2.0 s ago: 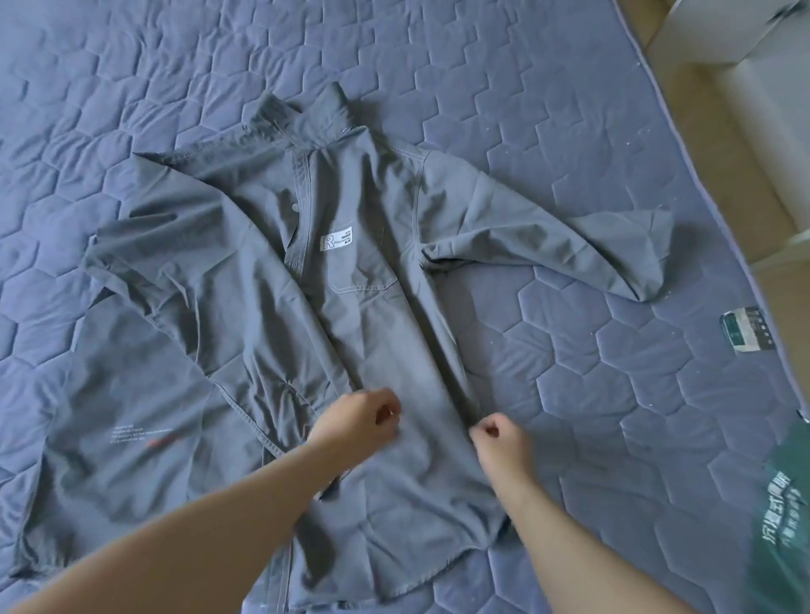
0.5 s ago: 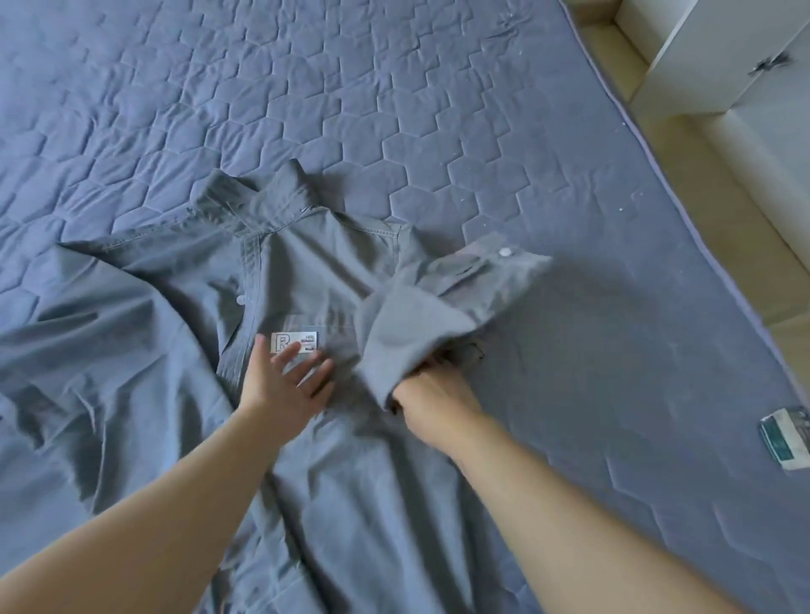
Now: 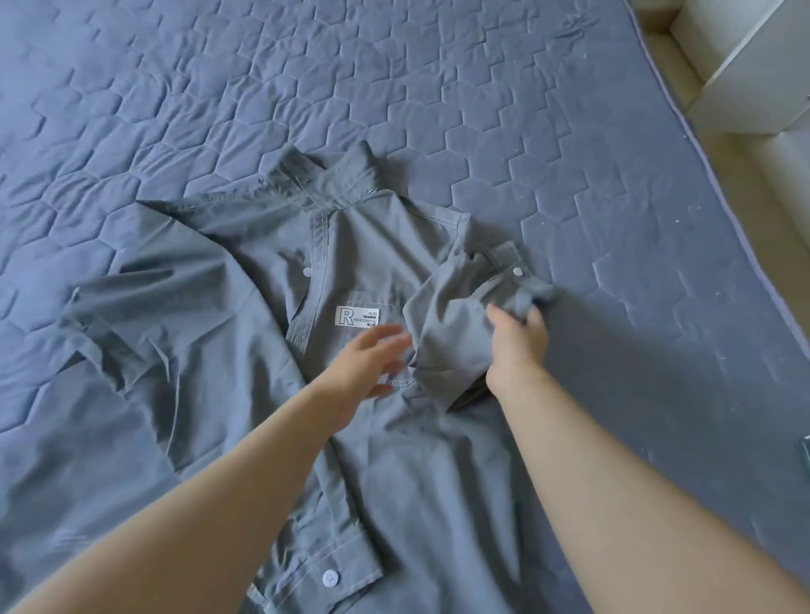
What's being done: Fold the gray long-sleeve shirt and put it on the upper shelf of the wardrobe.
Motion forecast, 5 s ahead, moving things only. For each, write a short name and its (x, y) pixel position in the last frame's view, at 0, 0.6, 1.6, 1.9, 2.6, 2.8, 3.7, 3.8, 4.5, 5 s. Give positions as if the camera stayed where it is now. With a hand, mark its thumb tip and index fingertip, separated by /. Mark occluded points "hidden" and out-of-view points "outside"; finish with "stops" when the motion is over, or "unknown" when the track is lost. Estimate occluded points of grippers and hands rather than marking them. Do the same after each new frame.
gray long-sleeve shirt: (310, 399) (292, 407) (117, 472) (209, 440) (255, 420) (243, 426) (303, 391) (306, 375) (225, 408) (114, 438)
left hand: (409, 332)/(410, 328) (264, 409)/(259, 398) outside outside/(6, 445) (11, 532)/(70, 479) (136, 507)/(160, 449) (487, 351)/(477, 325) (488, 357)/(472, 340) (245, 298)/(253, 271) (54, 421)/(47, 377)
right hand: (488, 302)/(504, 293) (375, 443)/(362, 443) (342, 459)/(327, 478) (334, 454)/(316, 471) (326, 494)/(310, 507) (354, 500)/(354, 493) (473, 512)/(473, 487) (476, 514)/(471, 491) (239, 530)/(224, 468) outside

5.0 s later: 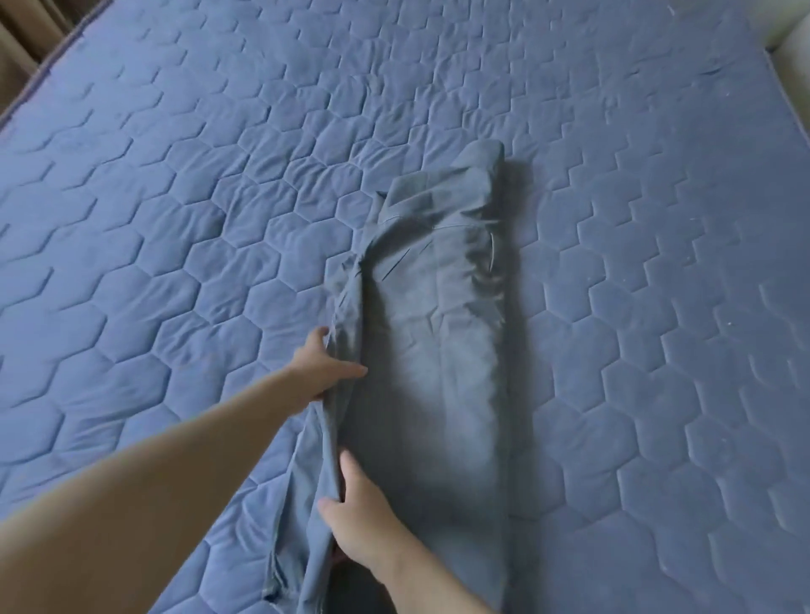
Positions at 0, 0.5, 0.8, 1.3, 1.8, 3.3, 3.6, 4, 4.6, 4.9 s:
gray long-sleeve shirt: (411, 386) (396, 402) (400, 419) (415, 476) outside (427, 460) (420, 482) (412, 475) (417, 471) (420, 463)
left hand: (364, 367)/(332, 331) (287, 497)/(281, 474) (305, 552)/(297, 544) (304, 612)/outside outside (345, 565)/(336, 536) (363, 444)/(339, 435) (362, 360)/(353, 326) (426, 374)/(431, 368) (401, 340)/(405, 297)
right hand: (323, 490)/(320, 445) (332, 556)/(337, 517) (448, 585)/(495, 541) outside outside (496, 603)/(495, 588) (483, 464)/(498, 455) (487, 360)/(498, 360) (480, 374)/(468, 363) (485, 331)/(498, 290)

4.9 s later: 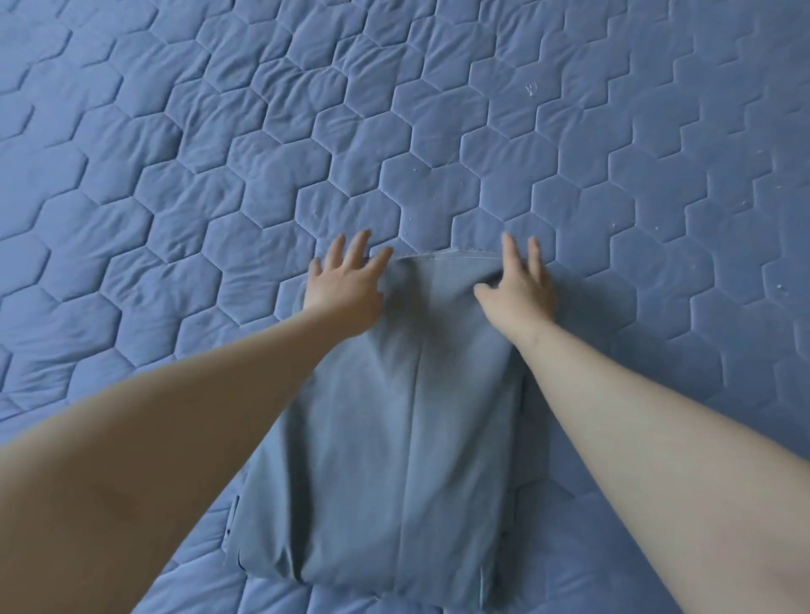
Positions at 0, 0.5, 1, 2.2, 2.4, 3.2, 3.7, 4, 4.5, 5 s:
gray long-sleeve shirt: (395, 424) (397, 424) (414, 332) (448, 591) outside hidden hidden hidden hidden hidden
left hand: (381, 288)/(389, 239) (334, 399)/(322, 400) (258, 307)/(266, 336) (376, 453)/(361, 439) (515, 485)/(486, 460) unknown
right hand: (480, 283)/(501, 233) (462, 398)/(476, 405) (574, 338)/(556, 345) (549, 605)/outside outside unknown

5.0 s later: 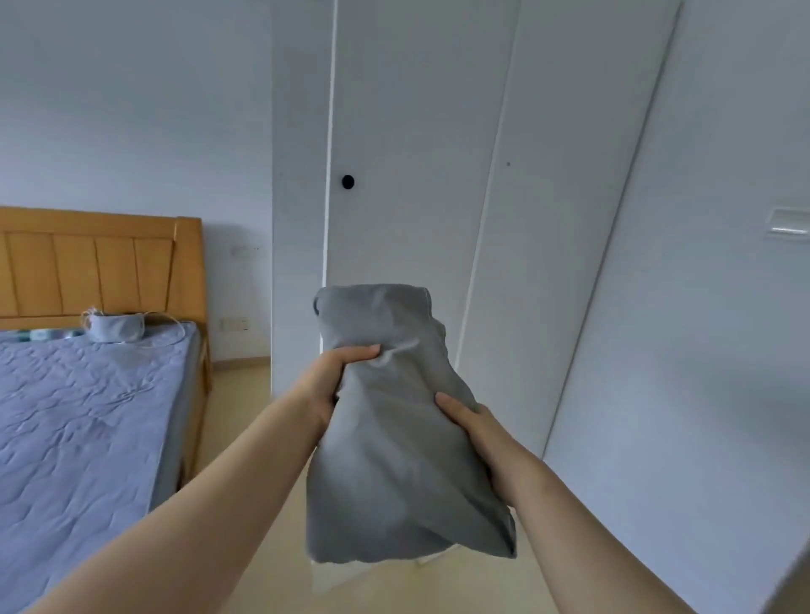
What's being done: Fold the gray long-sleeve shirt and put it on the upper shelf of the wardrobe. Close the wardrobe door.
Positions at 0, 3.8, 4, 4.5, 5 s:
gray long-sleeve shirt: (399, 430) (529, 129) (527, 126) (508, 135) (501, 131)
left hand: (387, 357)/(395, 369) (436, 138)/(437, 148) (439, 136)/(435, 148) (423, 145)/(432, 145) (367, 155)/(372, 145)
right hand: (435, 395)/(440, 406) (455, 124)/(449, 128) (445, 125)/(440, 127) (431, 147)/(426, 153) (390, 153)/(388, 153)

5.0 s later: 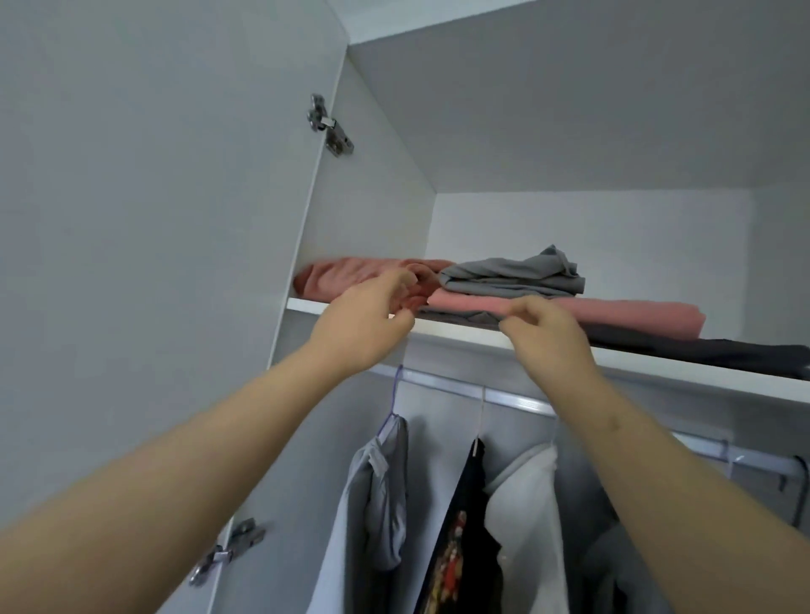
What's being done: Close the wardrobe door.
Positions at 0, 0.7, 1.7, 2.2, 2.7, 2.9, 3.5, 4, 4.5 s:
white wardrobe door with black knob: (146, 279) (146, 279) (329, 345) (345, 363) hidden hidden hidden hidden hidden
white wardrobe door with black knob: hidden hidden hidden hidden hidden hidden hidden outside (764, 392)
left hand: (408, 305)/(420, 276) outside (433, 519)/(410, 410) (471, 502)/(476, 419) outside unknown
right hand: (506, 316)/(495, 312) (110, 341)/(73, 331) (550, 530)/(529, 524) outside unknown

